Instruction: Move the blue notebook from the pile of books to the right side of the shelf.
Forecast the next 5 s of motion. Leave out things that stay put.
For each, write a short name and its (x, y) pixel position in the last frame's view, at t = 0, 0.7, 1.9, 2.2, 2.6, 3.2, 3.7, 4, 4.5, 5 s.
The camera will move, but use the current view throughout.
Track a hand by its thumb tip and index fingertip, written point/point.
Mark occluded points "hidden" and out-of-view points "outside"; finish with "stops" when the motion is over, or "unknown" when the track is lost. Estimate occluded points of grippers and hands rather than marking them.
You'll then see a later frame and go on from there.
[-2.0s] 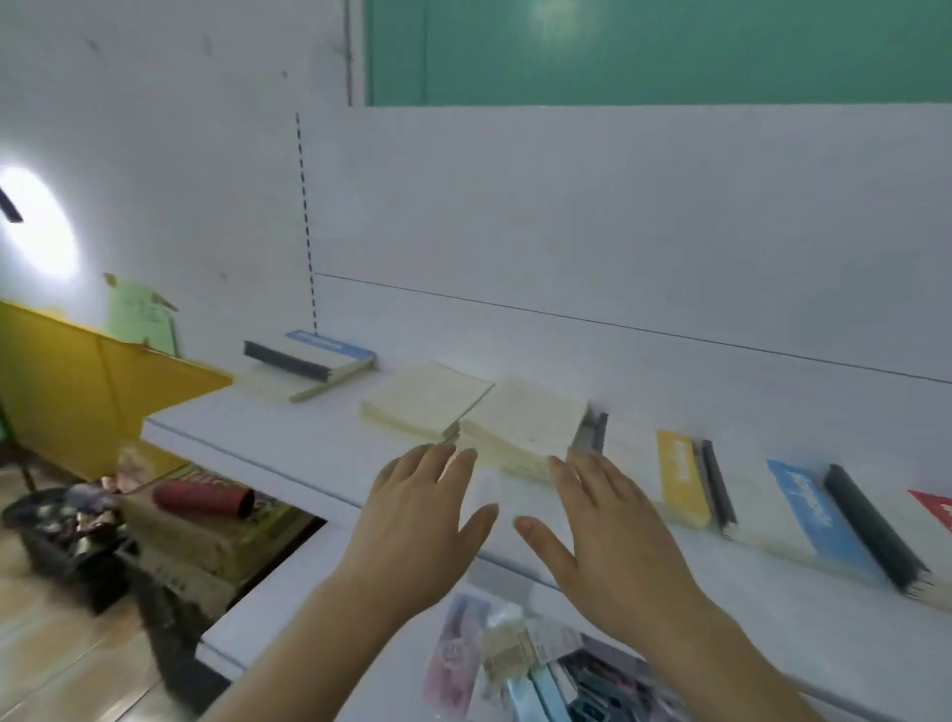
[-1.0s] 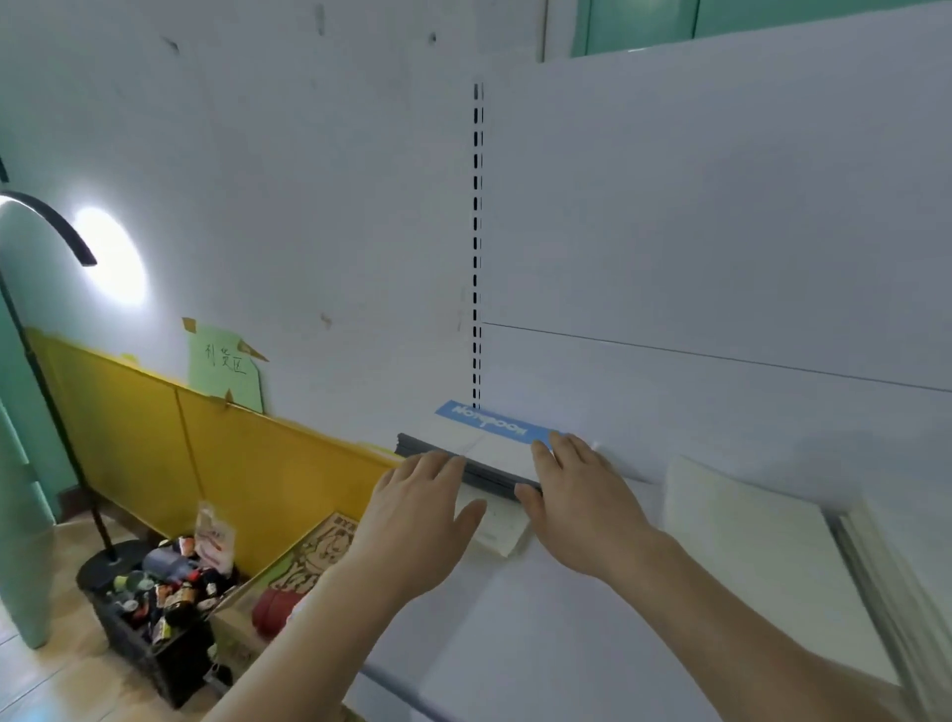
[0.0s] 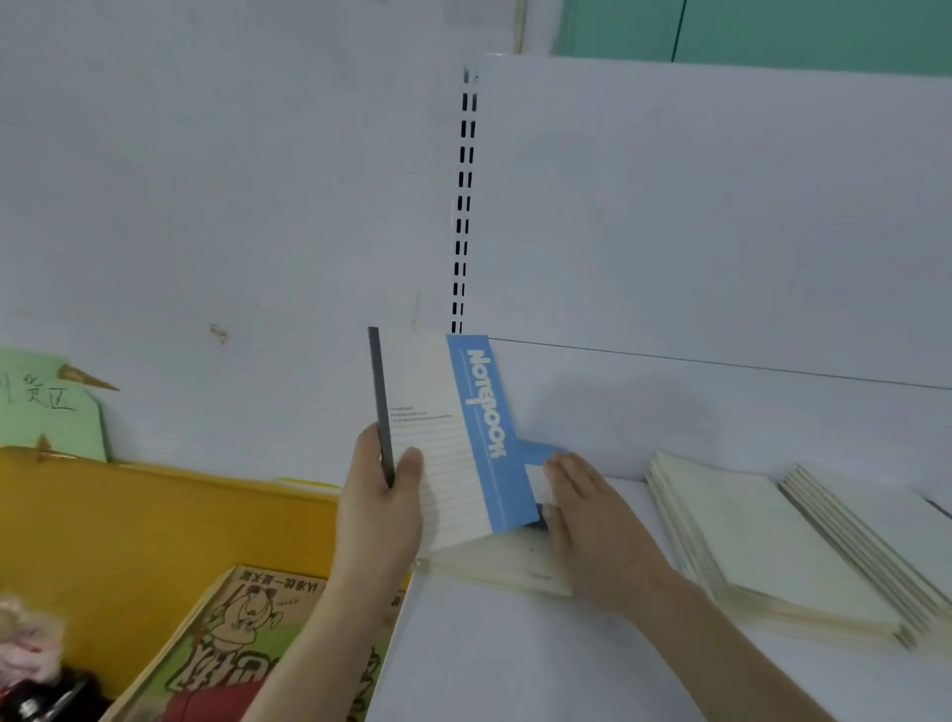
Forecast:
blue-striped white notebooks: (451, 439) (457, 441) (858, 597) outside outside outside outside outside outside outside
left hand: (410, 443)/(412, 420) (415, 451)/(426, 415) (782, 568)/(807, 541) outside outside outside outside outside outside outside
right hand: (549, 501)/(553, 470) (529, 468)/(527, 443) outside outside outside outside outside outside outside outside

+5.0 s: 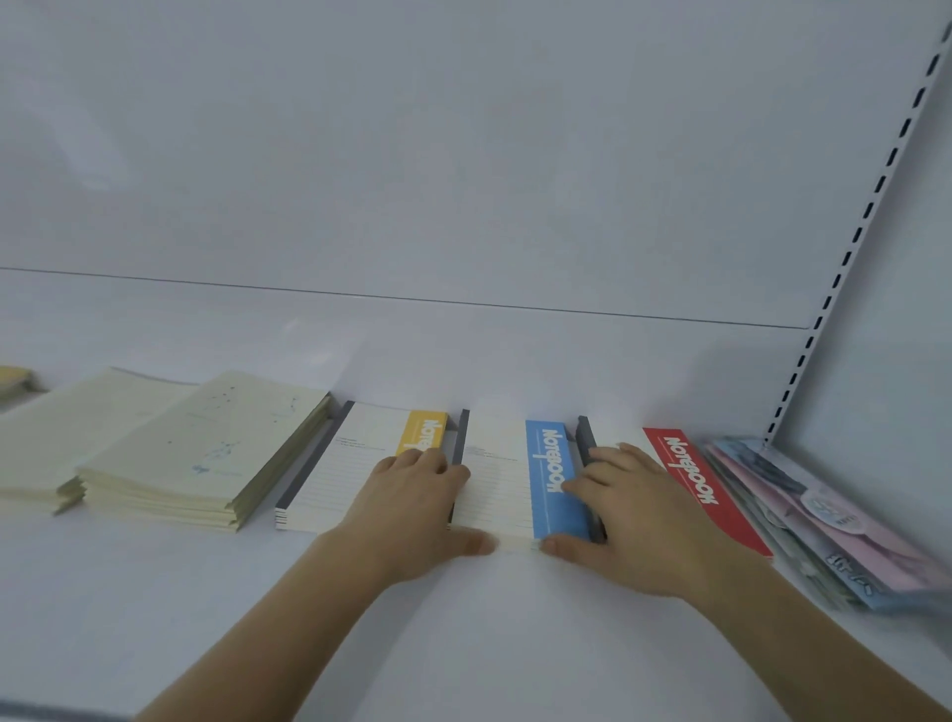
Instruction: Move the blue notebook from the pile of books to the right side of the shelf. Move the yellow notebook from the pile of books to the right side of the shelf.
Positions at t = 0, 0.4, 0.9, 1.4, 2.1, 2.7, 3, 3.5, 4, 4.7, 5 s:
yellow-striped white notebooks: (12, 381) (12, 381) (12, 381) (12, 381) outside outside outside outside outside outside outside
left hand: (496, 534)/(465, 479) (409, 495)/(383, 454) outside outside outside outside outside outside outside outside outside
right hand: (544, 535)/(560, 489) (463, 502)/(483, 450) outside/(17, 481) outside outside outside outside outside outside outside outside

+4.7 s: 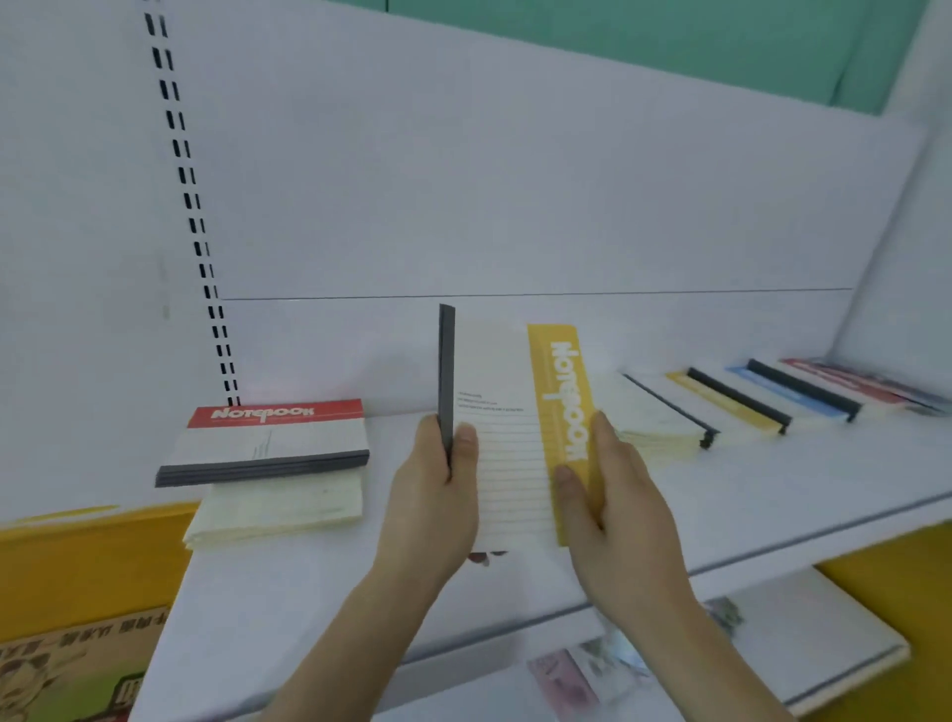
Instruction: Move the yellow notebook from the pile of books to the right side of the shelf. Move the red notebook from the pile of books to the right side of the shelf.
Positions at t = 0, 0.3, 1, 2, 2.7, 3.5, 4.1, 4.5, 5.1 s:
yellow-striped white notebooks: (518, 432) (726, 439) (824, 403) (722, 400) (738, 399) stops
red-striped white notebooks: (271, 436) (271, 436) (271, 436) (271, 436) (271, 436) (271, 436) (271, 436) (284, 441) (287, 407)
left hand: (465, 418)/(471, 441) (682, 421)/(682, 447) (851, 441)/(769, 369) (741, 434)/(687, 418) (773, 418)/(698, 394) (618, 480)/(539, 451) (349, 479)/(288, 438) (311, 445)/(294, 436) (182, 425)/(196, 406)
right hand: (560, 465)/(595, 403) (793, 492)/(803, 423) (875, 461)/(858, 426) (779, 423)/(739, 409) (785, 420)/(743, 391) (701, 485)/(631, 420) (371, 468)/(365, 414) (345, 452)/(355, 463) (285, 477)/(293, 447)

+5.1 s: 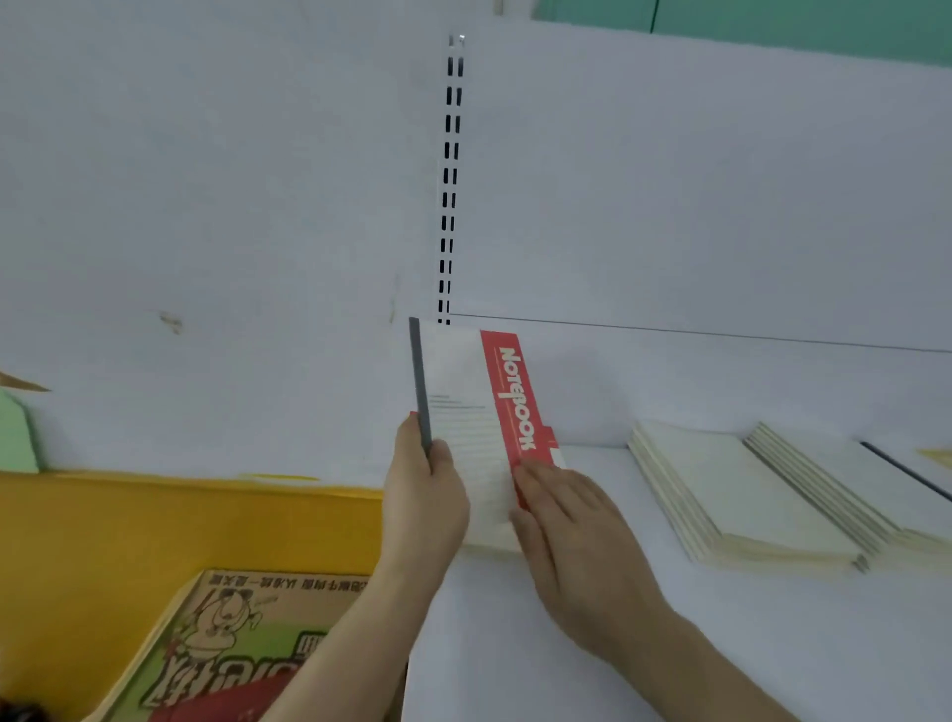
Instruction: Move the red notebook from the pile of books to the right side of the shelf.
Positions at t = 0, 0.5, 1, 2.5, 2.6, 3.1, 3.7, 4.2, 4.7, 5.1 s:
red-striped white notebooks: (478, 421) (423, 428) (484, 412) outside outside outside outside outside outside outside
left hand: (432, 434)/(442, 417) (373, 440)/(374, 403) (448, 426)/(459, 386) outside outside outside outside outside outside outside
right hand: (522, 506)/(516, 472) (562, 513)/(558, 500) (533, 473)/(528, 453) outside outside outside outside outside outside outside

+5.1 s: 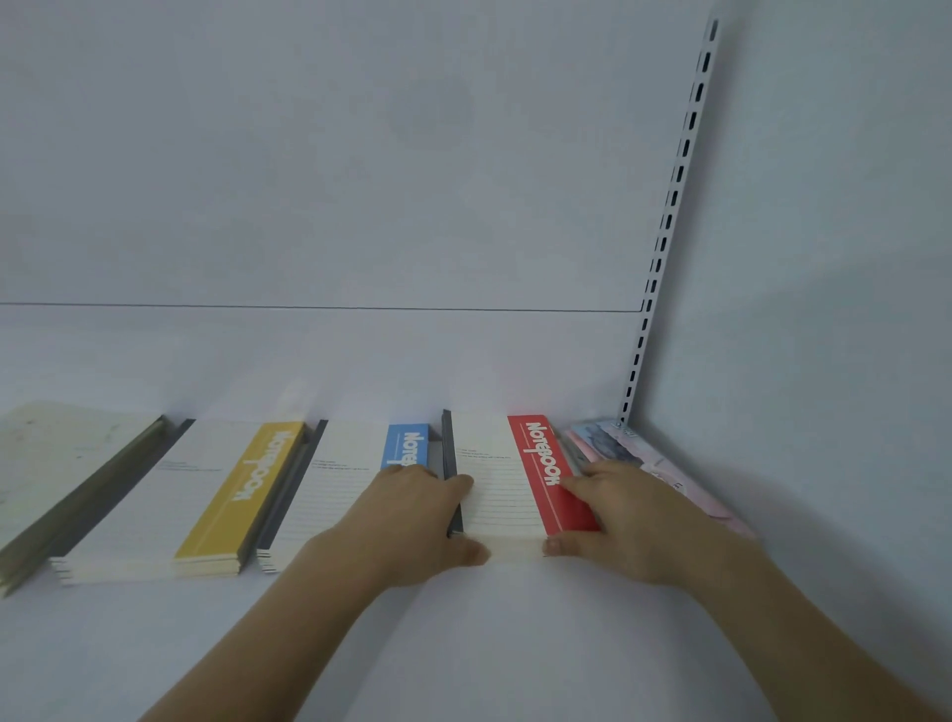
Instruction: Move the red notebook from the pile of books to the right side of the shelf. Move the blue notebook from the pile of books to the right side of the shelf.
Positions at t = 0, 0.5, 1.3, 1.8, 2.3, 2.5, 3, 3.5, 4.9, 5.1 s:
left hand: (491, 539)/(468, 479) (481, 549)/(464, 494) (461, 526)/(435, 469) outside outside outside outside outside outside outside
right hand: (540, 545)/(567, 510) (550, 556)/(557, 498) (511, 505)/(524, 469) outside/(110, 530) outside outside outside outside outside outside

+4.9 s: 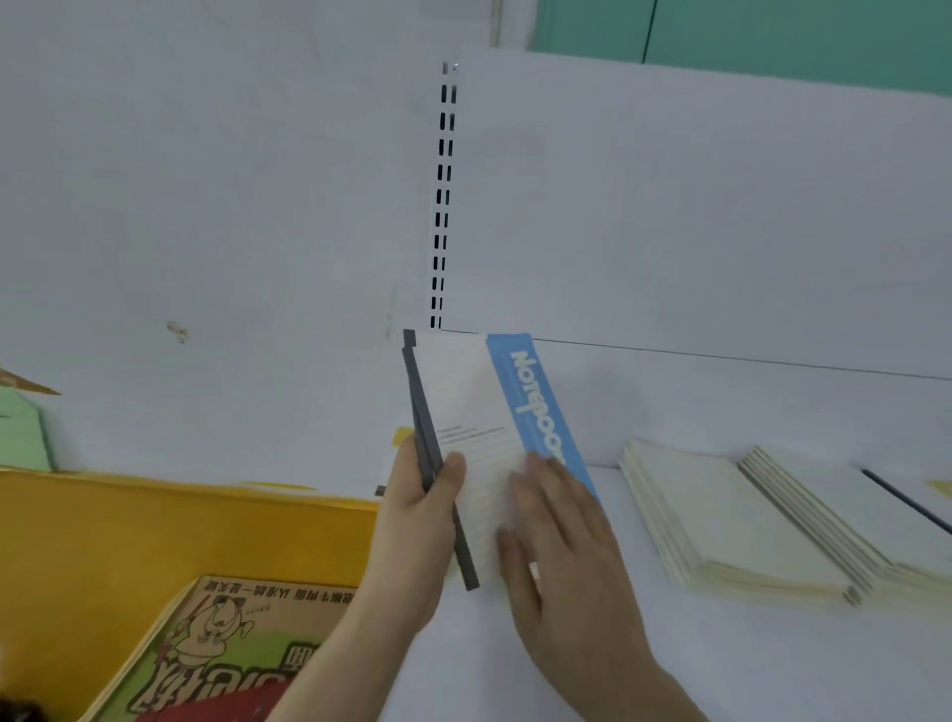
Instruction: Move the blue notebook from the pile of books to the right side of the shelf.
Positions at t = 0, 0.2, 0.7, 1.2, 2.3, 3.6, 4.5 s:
blue-striped white notebooks: (495, 447) (525, 458) (743, 511) outside outside outside outside
left hand: (455, 456)/(464, 433) (477, 448)/(498, 435) (699, 526)/(700, 503) outside outside outside outside
right hand: (505, 527)/(515, 469) (573, 497)/(620, 435) (820, 582)/(868, 496) outside outside outside outside

